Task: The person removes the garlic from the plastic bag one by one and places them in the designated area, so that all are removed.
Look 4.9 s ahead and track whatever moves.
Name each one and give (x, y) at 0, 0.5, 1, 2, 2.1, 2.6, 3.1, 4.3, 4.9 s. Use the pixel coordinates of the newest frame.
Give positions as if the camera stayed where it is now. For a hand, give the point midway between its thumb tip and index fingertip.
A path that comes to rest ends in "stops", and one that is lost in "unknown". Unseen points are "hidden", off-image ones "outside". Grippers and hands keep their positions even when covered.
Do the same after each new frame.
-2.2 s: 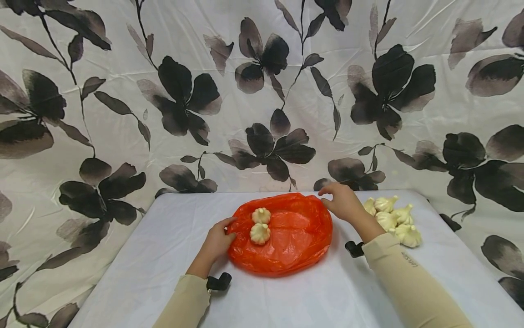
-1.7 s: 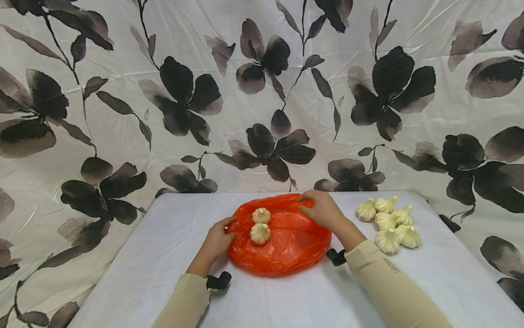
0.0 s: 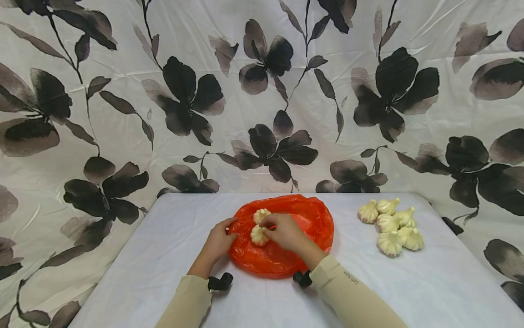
white garlic bulb: (260, 236) (263, 239) (273, 236) (299, 224) (302, 223) (320, 218) (335, 215) (364, 217) (367, 222)
right hand: (253, 228) (255, 228) (265, 224) (291, 211) (294, 211) (313, 206) (329, 201) (358, 206) (362, 212)

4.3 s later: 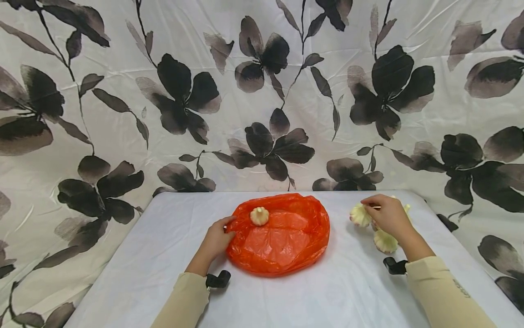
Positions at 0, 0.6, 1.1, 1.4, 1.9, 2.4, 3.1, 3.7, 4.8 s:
white garlic bulb: (360, 215) (363, 220) (366, 224) stops
right hand: (355, 204) (358, 210) (360, 214) (361, 215) (361, 215) (358, 214) (340, 208) (314, 205) (276, 203)

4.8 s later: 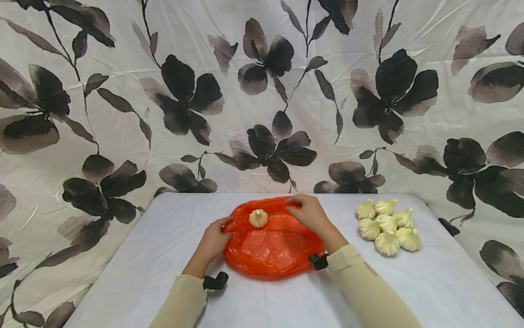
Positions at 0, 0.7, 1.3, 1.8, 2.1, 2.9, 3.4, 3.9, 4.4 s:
white garlic bulb with purple marks: (258, 219) (258, 219) (258, 219) (257, 220) (259, 221) (273, 220) (288, 219) (306, 220) (328, 222)
right hand: (278, 205) (262, 210) (250, 211) (249, 215) (252, 214) (265, 209) (281, 207) (300, 207) (324, 207)

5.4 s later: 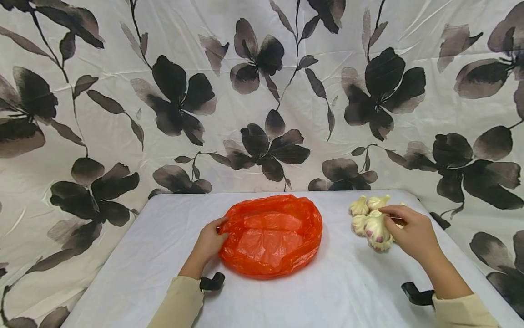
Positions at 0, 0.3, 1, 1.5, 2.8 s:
white garlic bulb with purple marks: (377, 229) (391, 232) (408, 244) (406, 250) (408, 255)
right hand: (374, 213) (388, 216) (403, 229) (399, 237) (392, 231)

